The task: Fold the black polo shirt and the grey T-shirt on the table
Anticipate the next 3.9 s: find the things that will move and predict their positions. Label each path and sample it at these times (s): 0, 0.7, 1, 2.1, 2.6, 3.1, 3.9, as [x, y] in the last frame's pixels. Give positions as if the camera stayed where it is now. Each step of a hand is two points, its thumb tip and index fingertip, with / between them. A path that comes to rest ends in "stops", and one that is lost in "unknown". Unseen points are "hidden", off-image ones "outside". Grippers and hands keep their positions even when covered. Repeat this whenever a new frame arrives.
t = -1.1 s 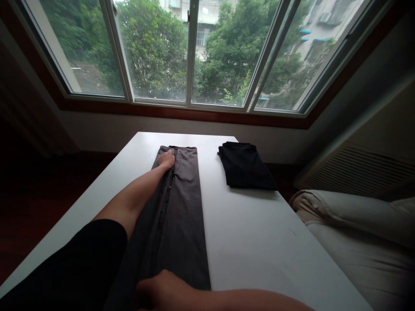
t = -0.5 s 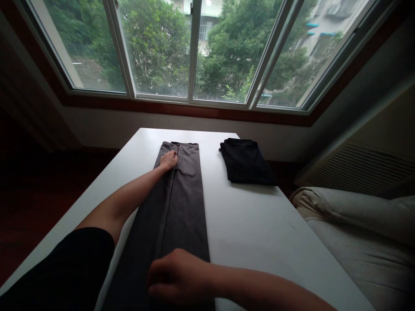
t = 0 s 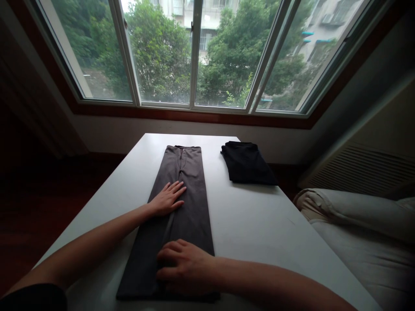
grey T-shirt: [176, 216] [176, 216] [176, 216] [180, 228] [187, 293] [183, 209] [183, 207]
left hand: [183, 201]/[187, 187] [172, 310]/[193, 273] [143, 267]/[169, 255] [135, 294]/[157, 287] outside [157, 175]/[157, 173] [160, 182]/[161, 171]
right hand: [164, 290]/[159, 277] [211, 262]/[203, 264] [222, 268]/[207, 256] [229, 296]/[213, 287] outside [201, 170]/[203, 168] [205, 178]/[200, 175]

